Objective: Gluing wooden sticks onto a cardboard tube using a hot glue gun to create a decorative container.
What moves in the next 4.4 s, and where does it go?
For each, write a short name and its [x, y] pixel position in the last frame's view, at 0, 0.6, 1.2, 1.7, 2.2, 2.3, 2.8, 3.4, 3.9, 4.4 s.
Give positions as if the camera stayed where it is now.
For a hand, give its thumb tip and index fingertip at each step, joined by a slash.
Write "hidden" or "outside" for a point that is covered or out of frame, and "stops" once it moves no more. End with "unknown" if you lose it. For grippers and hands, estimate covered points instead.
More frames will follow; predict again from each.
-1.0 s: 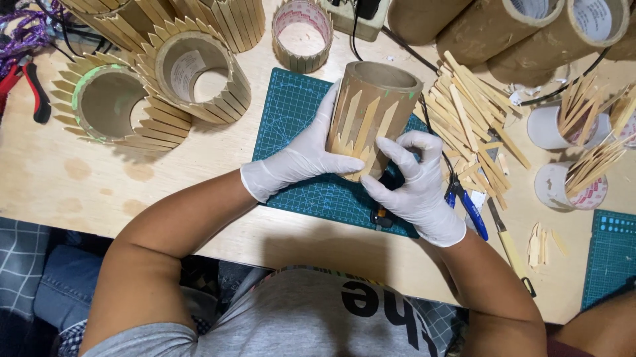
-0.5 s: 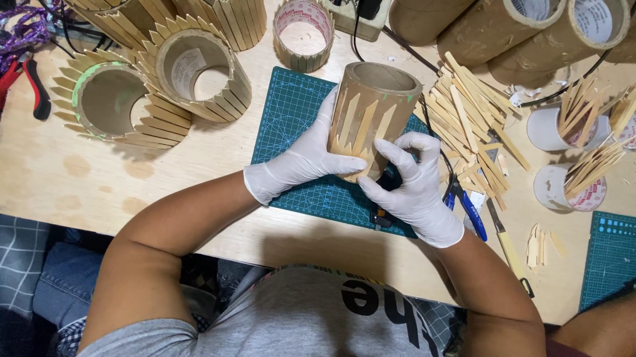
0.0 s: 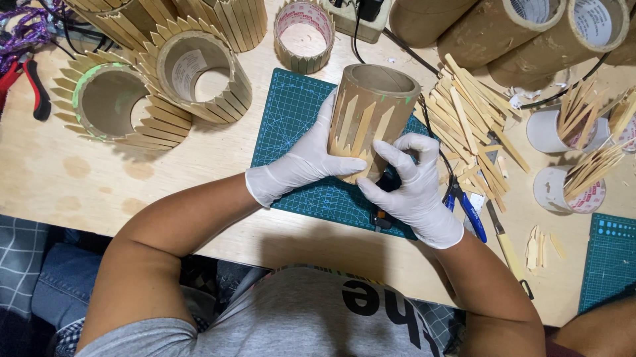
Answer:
black hot glue gun: [386, 194] [386, 194] [386, 194] [386, 194] [386, 194] [386, 194] [386, 194] [386, 194] [386, 194] [472, 215]
left hand: [368, 171]/[347, 86] [366, 169]/[344, 87] [367, 170]/[345, 86] [368, 170]/[345, 88] [367, 170]/[345, 86] [367, 170]/[346, 86] [367, 169]/[346, 86] [358, 166]/[347, 91] [361, 167]/[340, 87] [357, 163]/[340, 86]
right hand: [360, 175]/[378, 142] [359, 175]/[377, 142] [360, 176]/[377, 142] [359, 175]/[377, 141] [359, 176]/[378, 140] [360, 177]/[379, 139] [358, 177]/[378, 139] [546, 161]/[539, 143] [409, 231]/[411, 193] [439, 242]/[442, 202]

